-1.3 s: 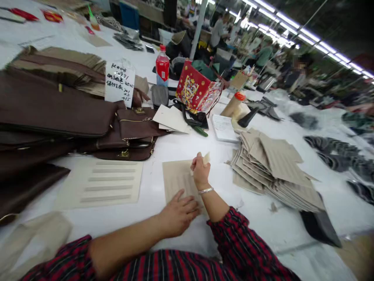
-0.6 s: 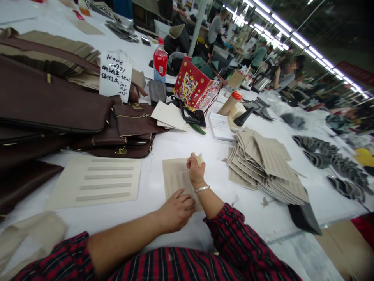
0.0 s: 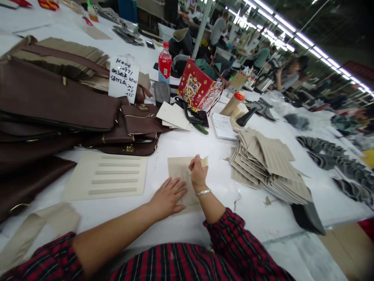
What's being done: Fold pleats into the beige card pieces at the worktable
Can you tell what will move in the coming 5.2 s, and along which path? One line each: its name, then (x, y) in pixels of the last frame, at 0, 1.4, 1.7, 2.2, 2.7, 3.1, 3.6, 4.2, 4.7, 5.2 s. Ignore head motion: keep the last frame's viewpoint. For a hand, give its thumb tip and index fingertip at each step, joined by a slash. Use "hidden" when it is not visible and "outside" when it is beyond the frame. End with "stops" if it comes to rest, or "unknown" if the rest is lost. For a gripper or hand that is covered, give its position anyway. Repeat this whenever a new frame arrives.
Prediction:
flat cream creasing tool: (201, 165) (201, 177) (202, 163) (205, 199) (199, 179) (198, 199) (189, 161) (191, 202) (185, 168) (194, 202)
left hand: (185, 207)/(187, 190) (185, 211)/(188, 192) (184, 210)/(184, 185) (179, 212)/(178, 180) stops
right hand: (199, 156)/(194, 167) (196, 169)/(192, 179) (196, 151)/(192, 162) (199, 191)/(193, 203) (194, 169)/(190, 181) (192, 188)/(187, 199) (186, 152)/(182, 163) (185, 190)/(180, 201) (181, 160)/(177, 172) (189, 192)/(183, 207)

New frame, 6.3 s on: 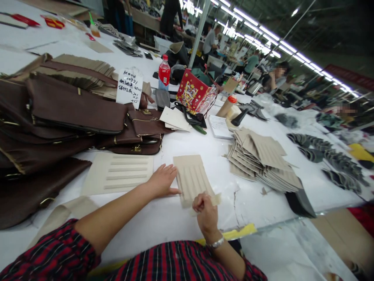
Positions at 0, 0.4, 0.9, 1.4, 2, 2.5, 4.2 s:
flat cream creasing tool: (210, 201) (221, 184) (198, 170) (226, 191) (229, 190) (233, 186) hidden
left hand: (180, 192)/(179, 170) (184, 193)/(180, 165) (186, 190)/(178, 166) (195, 203)/(199, 183) (195, 203)/(199, 183) (195, 203)/(199, 183) (195, 205)/(194, 179)
right hand: (208, 190)/(203, 205) (216, 173)/(210, 186) (197, 161)/(194, 173) (222, 181)/(219, 194) (226, 180)/(223, 193) (231, 178)/(227, 191) unknown

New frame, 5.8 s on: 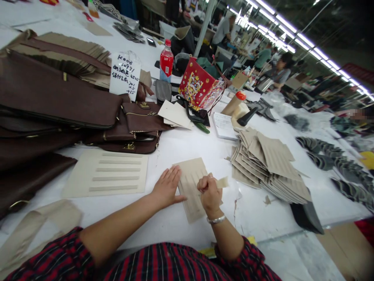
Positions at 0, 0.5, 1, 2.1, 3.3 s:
beige card with pleats: (194, 187) (196, 185) (199, 187) (198, 182) (189, 178)
flat cream creasing tool: (216, 184) (210, 198) (217, 210) (218, 161) (216, 175)
left hand: (186, 198)/(181, 171) (185, 198)/(181, 171) (184, 196)/(181, 171) (209, 215)/(214, 199) (196, 202)/(199, 191)
right hand: (207, 175)/(204, 189) (202, 185)/(199, 201) (212, 201)/(206, 216) (213, 155)/(212, 165) (216, 166)/(208, 175)

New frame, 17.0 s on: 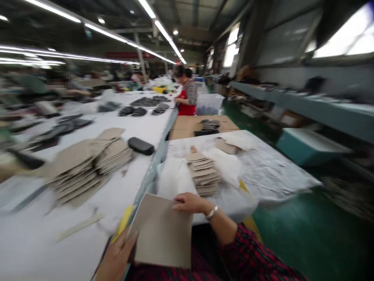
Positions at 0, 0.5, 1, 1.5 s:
plain beige card: (164, 232) outside outside outside
right hand: (172, 213)/(173, 206) (97, 261)/(106, 250) outside outside

